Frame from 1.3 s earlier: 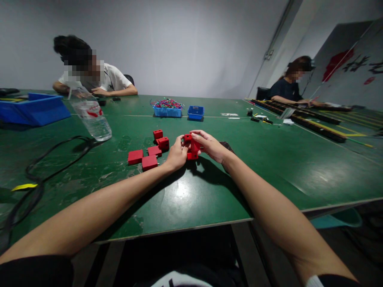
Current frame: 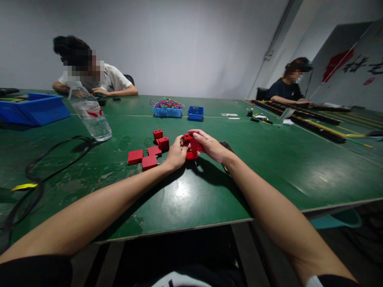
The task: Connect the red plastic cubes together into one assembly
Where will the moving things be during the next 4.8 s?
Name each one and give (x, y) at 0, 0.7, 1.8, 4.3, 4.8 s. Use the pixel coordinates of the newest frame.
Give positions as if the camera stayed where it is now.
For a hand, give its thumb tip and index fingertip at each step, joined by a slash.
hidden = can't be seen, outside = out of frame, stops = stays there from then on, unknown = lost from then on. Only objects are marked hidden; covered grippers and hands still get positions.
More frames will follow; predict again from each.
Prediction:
red U-shaped plastic block: (191, 147) (192, 147) (192, 148) (196, 153) (190, 156)
red square plastic piece: (135, 157) (135, 157) (135, 157) hidden (191, 135)
right hand: (193, 135)/(188, 133) (193, 135)/(187, 134) (191, 135)/(188, 136) (196, 138)/(192, 143) (188, 142)/(184, 140)

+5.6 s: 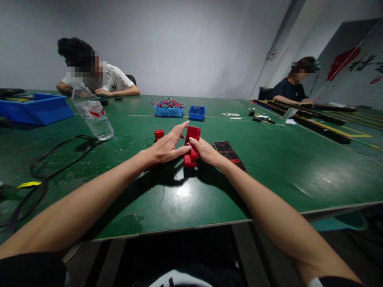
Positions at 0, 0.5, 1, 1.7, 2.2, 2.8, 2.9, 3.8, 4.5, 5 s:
red square plastic piece: (193, 135) (195, 131) (200, 131) (202, 133) (202, 136) (201, 137) (201, 138) (201, 137) stops
left hand: (190, 149)/(191, 122) (194, 167)/(191, 132) (197, 165)/(190, 137) (197, 165)/(189, 135) stops
right hand: (190, 138)/(184, 139) (191, 135)/(189, 142) (201, 130)/(201, 129) (208, 128)/(202, 131) (209, 128)/(201, 132) (199, 133)/(199, 132) (199, 133)/(200, 132) (196, 138)/(201, 131) (197, 136)/(203, 132) (194, 137)/(200, 135)

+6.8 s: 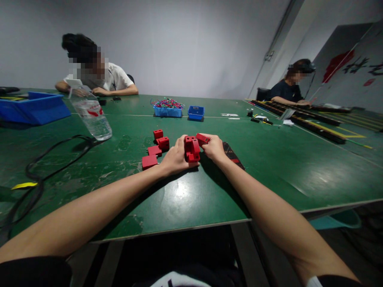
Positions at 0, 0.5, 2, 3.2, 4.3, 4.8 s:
right hand: (201, 145)/(195, 137) (194, 137)/(196, 134) (195, 142)/(201, 133) (204, 124)/(198, 134) (194, 134)/(201, 126) (190, 135)/(194, 128)

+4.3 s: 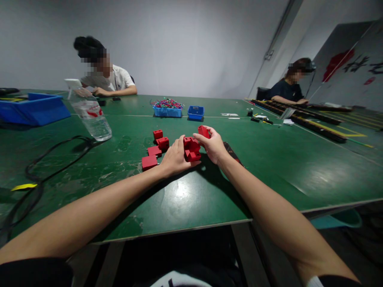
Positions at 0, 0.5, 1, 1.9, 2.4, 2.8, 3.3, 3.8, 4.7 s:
red square plastic piece: (203, 132) (200, 133) (190, 143) (191, 144) stops
right hand: (194, 134)/(201, 127) (190, 136)/(194, 128) (182, 153)/(182, 138) (184, 153)/(183, 138) (187, 156)/(183, 140) (186, 157)/(185, 140) (186, 148)/(187, 133) (186, 147)/(187, 138) (185, 157)/(185, 139)

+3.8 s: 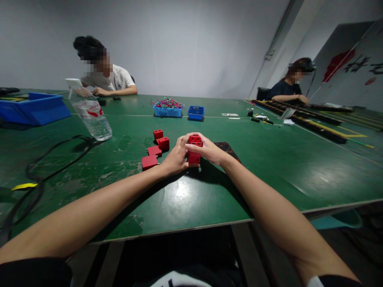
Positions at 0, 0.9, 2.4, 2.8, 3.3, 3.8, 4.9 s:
red U-shaped plastic block: (194, 151) (192, 150) (192, 151) (191, 148) (189, 149) (191, 141) (199, 144)
red square plastic piece: (194, 145) (192, 145) (191, 147) (191, 144) (188, 150) (190, 141) (200, 137)
left hand: (199, 165)/(195, 135) (191, 143)/(189, 133) (196, 147)/(193, 144) (193, 143)/(191, 141) (189, 137)/(188, 140) (191, 141)/(190, 137) (189, 147)/(190, 145)
right hand: (187, 146)/(188, 137) (185, 156)/(185, 138) (184, 162)/(184, 141) (182, 160)/(185, 136) (184, 166)/(187, 131) (187, 152)/(190, 130) (194, 149)/(198, 132)

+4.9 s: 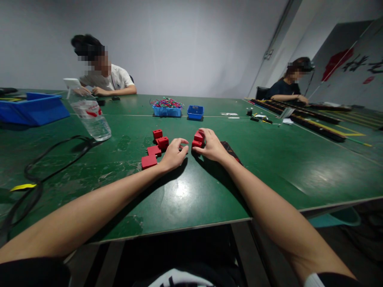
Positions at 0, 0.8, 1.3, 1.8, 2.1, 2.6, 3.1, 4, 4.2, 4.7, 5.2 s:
red U-shaped plastic block: (197, 143) (202, 138) (212, 133) stops
red square plastic piece: (199, 137) (204, 131) (213, 128) stops
red U-shaped plastic block: (160, 141) (160, 141) (160, 141) (160, 141) (159, 139) (169, 140) (188, 147) (192, 147) (191, 146) stops
left hand: (187, 147)/(189, 145) (187, 146)/(189, 144) (188, 148)/(189, 147) (191, 160)/(190, 154) (185, 158)/(182, 146) (184, 151)/(184, 147) (191, 156)/(190, 145) (194, 160)/(194, 152) (194, 155)/(190, 152) (186, 145)/(185, 151) (185, 143)/(184, 151)
right hand: (193, 148)/(197, 131) (193, 151)/(192, 141) (201, 146)/(202, 135) (185, 147)/(184, 143) (180, 156)/(176, 145) (190, 155)/(186, 150) (196, 150)/(191, 150) (193, 147)/(192, 148) (193, 146)/(194, 149) (188, 145)/(191, 148) (187, 140)/(191, 146)

